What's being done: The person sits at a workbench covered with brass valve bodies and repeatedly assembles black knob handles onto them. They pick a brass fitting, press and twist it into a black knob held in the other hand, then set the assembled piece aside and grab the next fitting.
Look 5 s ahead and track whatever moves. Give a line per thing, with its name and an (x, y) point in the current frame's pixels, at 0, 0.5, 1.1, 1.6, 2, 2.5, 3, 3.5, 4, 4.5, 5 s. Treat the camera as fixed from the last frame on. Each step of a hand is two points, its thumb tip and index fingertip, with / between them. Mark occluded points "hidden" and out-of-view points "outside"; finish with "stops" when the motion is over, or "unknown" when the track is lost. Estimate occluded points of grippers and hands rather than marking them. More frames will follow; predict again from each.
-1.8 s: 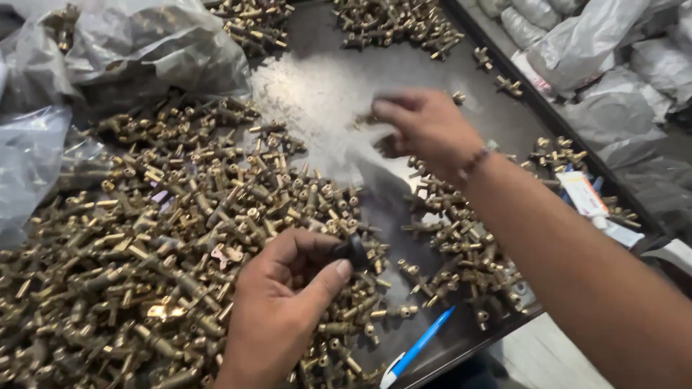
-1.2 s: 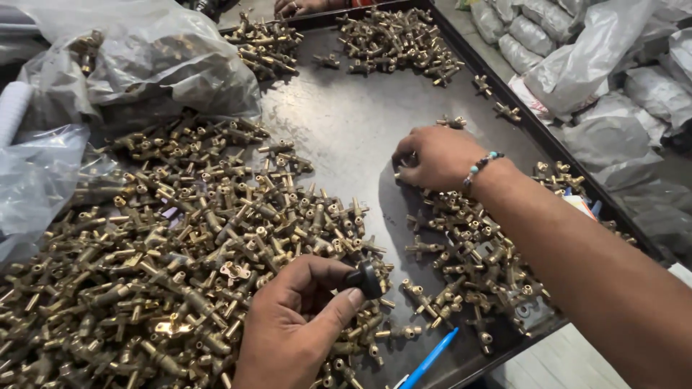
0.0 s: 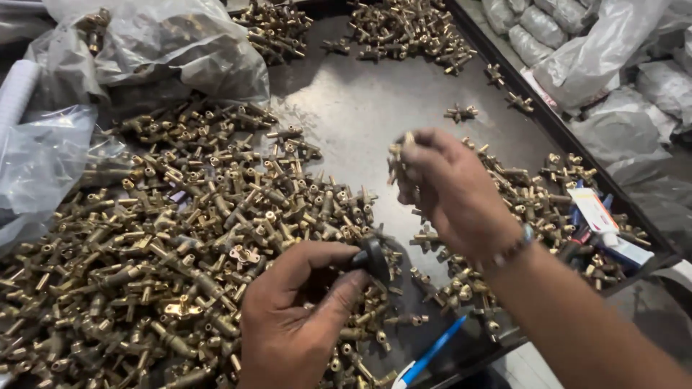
black knob: (373, 260) (394, 270) (389, 264) (400, 280) (354, 246) (387, 265) (399, 272) (389, 282) (327, 233) (382, 263) (390, 263)
brass valve body: (401, 164) (421, 245) (409, 263) (419, 285) hidden hidden hidden hidden hidden hidden hidden
brass valve body: hidden hidden hidden hidden hidden (443, 235) (421, 271) (421, 283) (387, 208) hidden hidden
brass valve body: hidden hidden hidden hidden hidden hidden (437, 239) (437, 239) (440, 229) (443, 220) (422, 261)
left hand: (360, 281)/(357, 262) (380, 290)/(375, 267) (372, 283)/(369, 259) (375, 300)/(389, 278) (335, 259)/(326, 240) (371, 284)/(370, 259) (383, 290)/(382, 265) (371, 288)/(378, 274) (320, 254)/(302, 243) (369, 280)/(362, 260) (375, 279)/(369, 257)
right hand: (410, 150)/(401, 146) (428, 239)/(420, 218) (425, 252)/(412, 257) (428, 274)/(412, 293) (447, 211)/(448, 186) (456, 242)/(445, 218) (441, 275)/(419, 269) (423, 299)/(413, 281) (440, 218)/(414, 182) (439, 234)/(442, 220) (445, 263)/(429, 262)

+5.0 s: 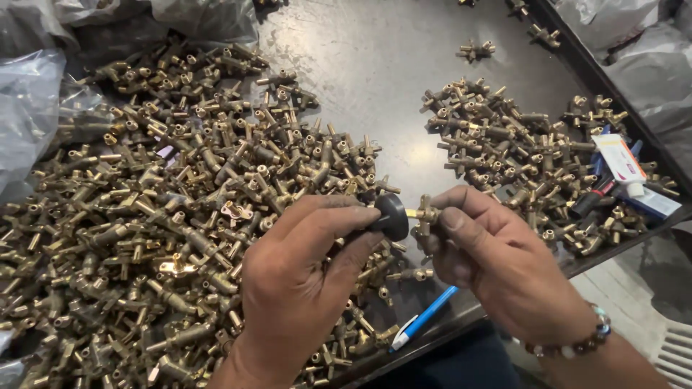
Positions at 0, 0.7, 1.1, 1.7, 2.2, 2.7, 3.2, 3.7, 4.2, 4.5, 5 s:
black knob: (390, 217) (388, 235) (352, 199) (371, 212) (394, 219) (393, 234) (391, 233) (333, 185) (294, 173) (274, 166) (393, 224)
brass valve body: (426, 215) (416, 234) (453, 157) hidden hidden hidden hidden hidden hidden hidden hidden
brass valve body: (430, 242) (430, 242) (430, 242) (422, 228) (435, 216) (420, 233) (421, 233) (374, 171) hidden hidden hidden
brass valve body: (411, 274) (411, 274) (411, 274) (411, 274) (411, 274) (411, 274) (411, 274) (411, 274) (421, 245) (417, 239) (422, 230)
left hand: (374, 235)/(367, 211) (365, 241)/(370, 229) (349, 219)/(342, 203) (360, 226)/(349, 208) (377, 237)/(371, 212) (372, 242)/(374, 226) (374, 244)/(374, 227) (336, 208)/(324, 190) (287, 187)/(275, 180) (269, 179)/(249, 172) (371, 234)/(366, 216)
right hand: (452, 217)/(434, 217) (429, 243)/(421, 236) (482, 137)/(453, 167) (420, 231)/(437, 220) (472, 211)/(465, 205) (437, 251)/(433, 227) (437, 248)/(431, 229) (413, 199)/(385, 182) (438, 265)/(429, 240) (446, 247)/(423, 234) (452, 230)/(427, 230)

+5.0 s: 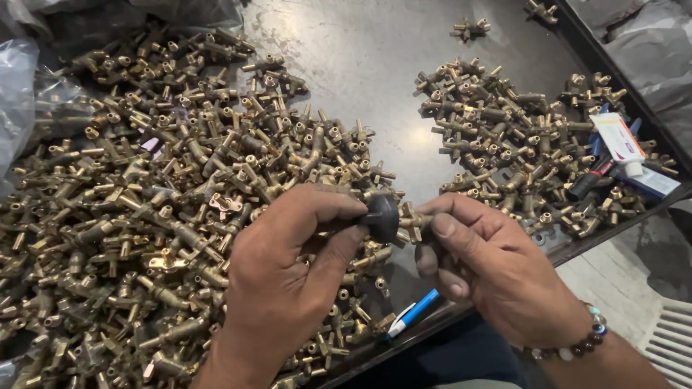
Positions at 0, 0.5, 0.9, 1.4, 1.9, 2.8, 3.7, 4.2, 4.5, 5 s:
black knob: (382, 217) (384, 224) (345, 203) (381, 217) (400, 229) (403, 247) (310, 168) (385, 211) (398, 224) (413, 224)
brass valve body: hidden hidden (453, 242) (452, 234) (439, 235) (443, 251) (330, 228) hidden hidden hidden
brass valve body: hidden hidden hidden hidden hidden hidden hidden hidden (440, 176) (446, 210)
left hand: (359, 228)/(353, 209) (369, 241)/(364, 216) (329, 214)/(315, 196) (368, 237)/(360, 213) (384, 248)/(379, 223) (380, 239)/(388, 227) (307, 189)/(279, 174) (367, 233)/(366, 209) (378, 240)/(380, 216) (394, 243)/(390, 216)
right hand: (445, 221)/(420, 221) (432, 232)/(413, 229) (468, 202)/(458, 165) (462, 250)/(458, 230) (464, 242)/(444, 232) (445, 262)/(438, 254) (407, 240)/(400, 163) (470, 183)/(441, 173) (455, 181)/(445, 172) (461, 220)/(453, 201)

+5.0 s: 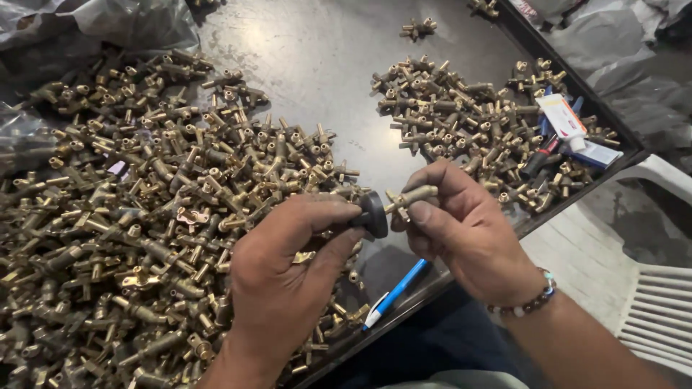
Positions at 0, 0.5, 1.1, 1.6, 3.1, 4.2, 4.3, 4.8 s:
black knob: (372, 215) (372, 216) (365, 231) (373, 214) (350, 205) (376, 228) (382, 230) (308, 190)
brass valve body: (409, 200) (411, 204) (399, 231) (407, 202) hidden hidden hidden hidden
brass valve body: hidden hidden hidden hidden (418, 194) (409, 225) (407, 227) hidden
left hand: (357, 234)/(349, 209) (356, 232)/(349, 211) (339, 225)/(348, 213) (357, 234)/(350, 207) (338, 217)/(323, 202) (353, 250)/(355, 226) (356, 252)/(366, 229) (293, 207)/(276, 194)
right hand: (423, 208)/(415, 191) (420, 211)/(414, 198) (402, 253)/(402, 223) (409, 220)/(405, 196) (418, 208)/(422, 194) (418, 237)/(420, 217) (423, 227)/(414, 221) (437, 197)/(432, 161)

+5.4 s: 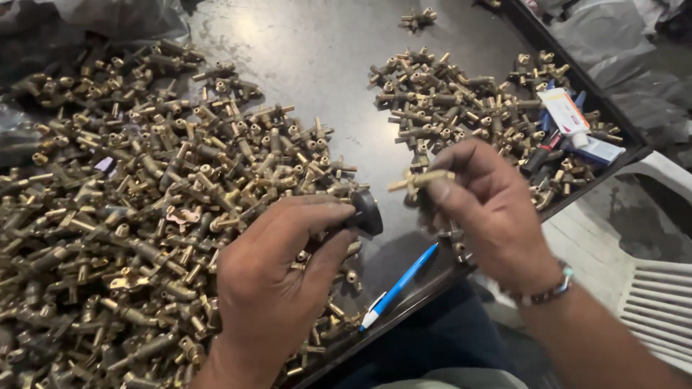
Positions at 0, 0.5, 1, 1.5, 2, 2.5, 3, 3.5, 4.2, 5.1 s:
black knob: (365, 213) (362, 229) (358, 209) (336, 200) (372, 214) (371, 222) (371, 224) (320, 195) (361, 210) (357, 214)
brass valve body: (421, 182) (394, 229) (406, 197) hidden hidden hidden hidden hidden hidden hidden
brass valve body: (422, 157) (422, 157) (422, 157) (417, 154) (412, 201) (403, 219) (399, 220) hidden hidden hidden
brass valve body: hidden hidden hidden hidden (414, 135) (414, 135) (414, 135) (413, 132) (392, 204) (397, 197)
left hand: (350, 231)/(342, 206) (342, 236)/(343, 220) (343, 240)/(353, 218) (320, 222)/(311, 199) (354, 232)/(349, 208) (355, 236)/(350, 211) (352, 242)/(350, 223) (308, 217)/(294, 197) (346, 230)/(342, 206) (336, 246)/(347, 219)
right hand: (437, 186)/(432, 173) (411, 239)/(410, 217) (417, 205)/(409, 199) (414, 162)/(434, 149) (426, 210)/(424, 187) (416, 238)/(412, 216) (410, 222)/(403, 214) (421, 140)/(425, 120) (415, 204)/(397, 202) (412, 190)/(399, 214)

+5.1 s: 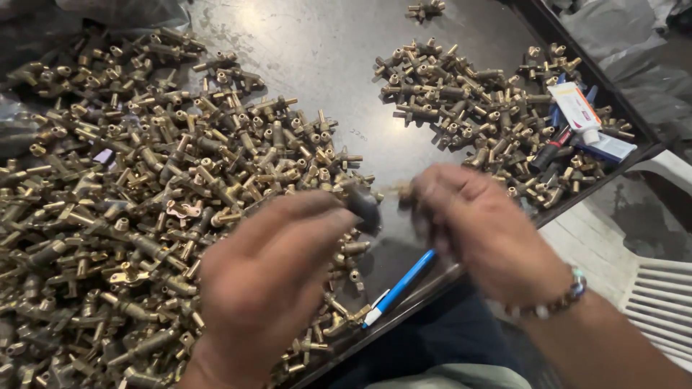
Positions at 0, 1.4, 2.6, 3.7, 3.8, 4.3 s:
black knob: (362, 211) (356, 210) (371, 218) (320, 202) (335, 209) (361, 221)
brass valve body: hidden (451, 225) (399, 216) hidden hidden hidden
brass valve body: hidden hidden hidden hidden (479, 171) (461, 165)
left hand: (339, 243)/(352, 216) (343, 228)/(338, 208) (355, 243)/(348, 218) (310, 219)/(298, 197) (321, 229)/(312, 204) (340, 240)/(336, 217)
right hand: (419, 185)/(406, 210) (450, 236)/(455, 224) (408, 216)/(393, 208) (498, 182)/(472, 162) (484, 185)/(466, 164) (488, 140)/(476, 134)

